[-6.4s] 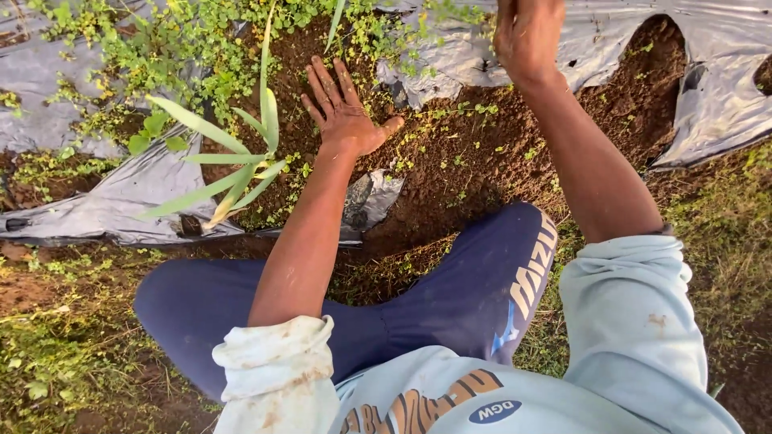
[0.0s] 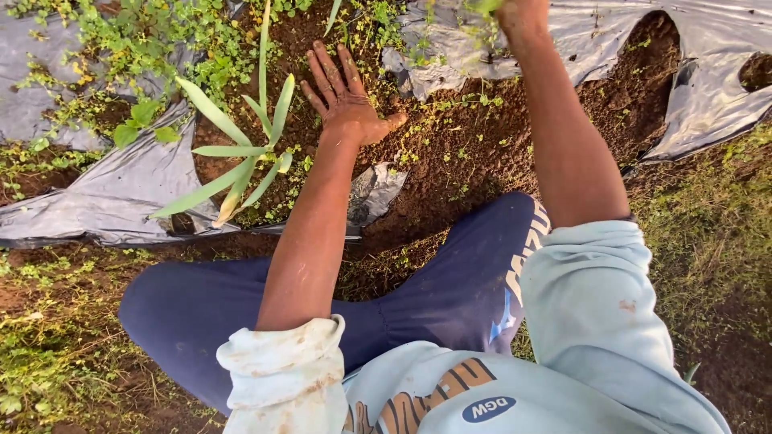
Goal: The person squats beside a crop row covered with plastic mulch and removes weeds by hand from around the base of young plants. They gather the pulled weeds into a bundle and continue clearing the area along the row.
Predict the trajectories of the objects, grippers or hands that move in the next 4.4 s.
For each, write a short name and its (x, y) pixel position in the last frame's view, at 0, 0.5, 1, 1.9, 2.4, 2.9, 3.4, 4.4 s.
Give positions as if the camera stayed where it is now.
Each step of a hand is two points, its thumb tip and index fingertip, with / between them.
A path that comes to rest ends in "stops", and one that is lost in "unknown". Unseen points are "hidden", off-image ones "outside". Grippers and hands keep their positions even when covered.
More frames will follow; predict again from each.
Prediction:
bunch of leafy green weeds: hidden (508, 11) (493, 8) (464, 2) outside outside (202, 57) outside
left hand: (407, 115)/(343, 49) (404, 115)/(340, 49) (407, 116)/(340, 49) (408, 118)/(342, 50) (407, 121)/(339, 50) (338, 217)/(343, 180) (161, 106)/(146, 99) outside

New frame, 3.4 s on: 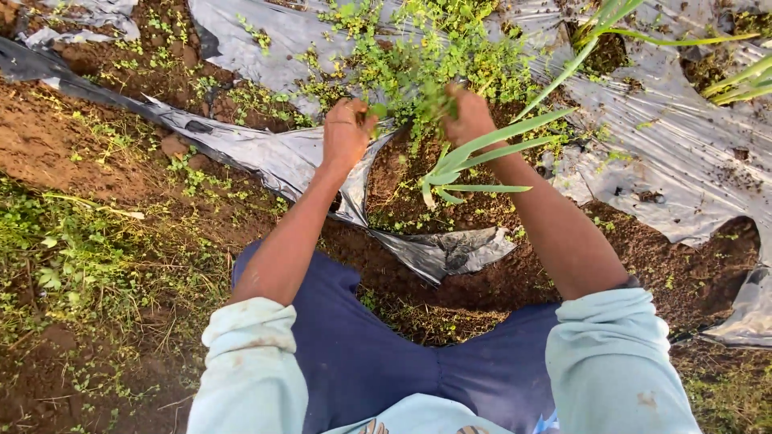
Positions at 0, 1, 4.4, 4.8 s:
bunch of leafy green weeds: (428, 101) (535, 96) hidden hidden
bundle of thin-stemmed green weeds: hidden hidden outside (456, 14)
left hand: (377, 117)/(370, 108) (313, 14)/(297, 12) (435, 0)/outside (457, 36)/(453, 5)
right hand: (449, 107)/(444, 95) (521, 118)/(543, 111) (450, 80)/(467, 51) (451, 82)/(464, 64)

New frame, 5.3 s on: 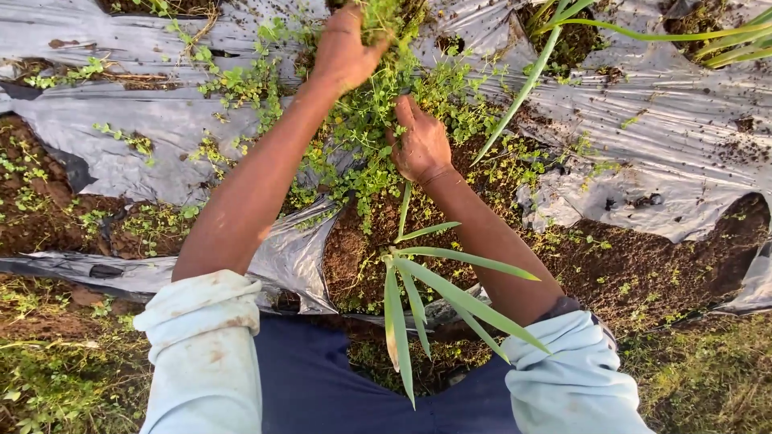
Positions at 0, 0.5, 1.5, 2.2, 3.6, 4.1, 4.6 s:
bundle of thin-stemmed green weeds: (381, 19) (368, 14) (176, 77) (173, 73) hidden (296, 44) (195, 94)
left hand: (388, 38)/(372, 34) (380, 34)/(359, 29) (174, 85)/(158, 65) (200, 60)/(157, 65) (289, 44)/(261, 21) (297, 62)/(283, 44) (192, 45)/(158, 29)

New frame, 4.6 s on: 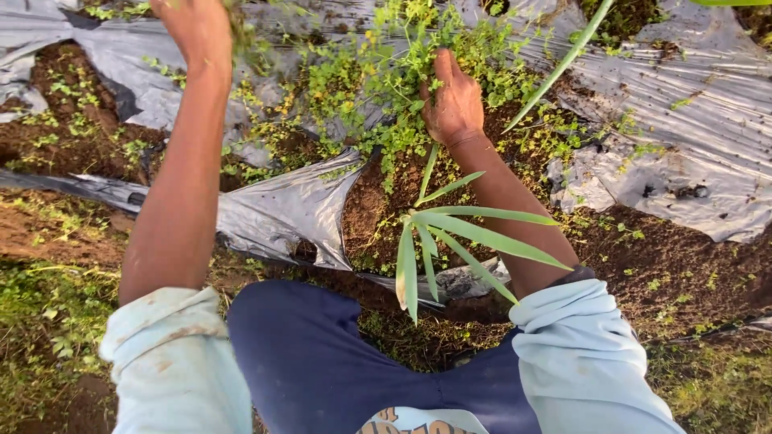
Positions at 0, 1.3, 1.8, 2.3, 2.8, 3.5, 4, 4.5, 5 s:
bundle of thin-stemmed green weeds: (241, 30) (327, 91) (355, 85) (350, 93) (341, 83) (329, 91) (331, 96) (274, 65) (310, 102)
left hand: outside (305, 117)/(321, 74) (345, 98)/(365, 56) (341, 132)/(360, 77) (335, 100)/(343, 78) (321, 122)/(335, 61) (319, 115)/(331, 77) (270, 54)/(245, 67) (300, 124)/(313, 84)

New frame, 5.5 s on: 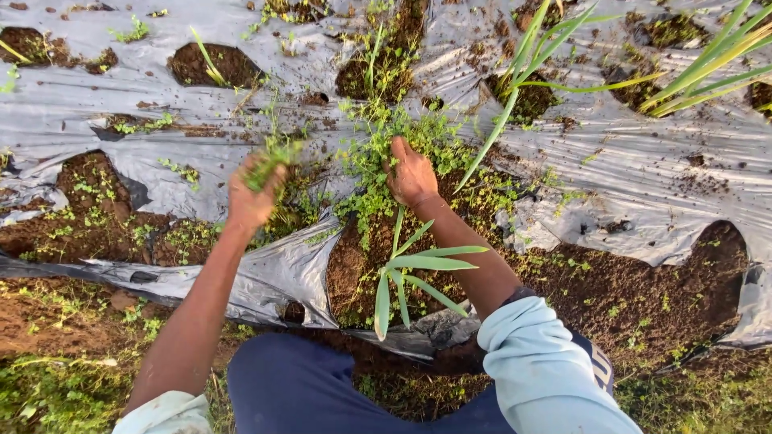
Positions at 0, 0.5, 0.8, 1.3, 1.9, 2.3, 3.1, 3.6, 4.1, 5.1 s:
bunch of leafy green weeds: hidden hidden (415, 138) (411, 145) (385, 128) (444, 132) (374, 142) (378, 145) (380, 141) (363, 193)
bundle of thin-stemmed green weeds: (270, 166) (351, 165) (349, 163) (346, 163) (341, 162) (338, 164) (340, 163) (340, 161) (339, 161) (334, 168)
left hand: (282, 163)/(276, 151) (346, 184)/(341, 158) (344, 182)/(335, 157) (336, 185)/(332, 155) (333, 183)/(330, 153) (329, 187)/(330, 155) (335, 183)/(326, 153) (337, 178)/(328, 155) (343, 186)/(331, 159) (331, 175)/(325, 154)
right hand: (387, 162)/(392, 148) (410, 165)/(403, 141) (429, 151)/(429, 127) (394, 155)/(428, 117) (368, 135)/(397, 115) (459, 137)/(463, 111) (382, 162)/(364, 148) (396, 165)/(377, 153) (392, 159)/(381, 149) (382, 206)/(367, 183)

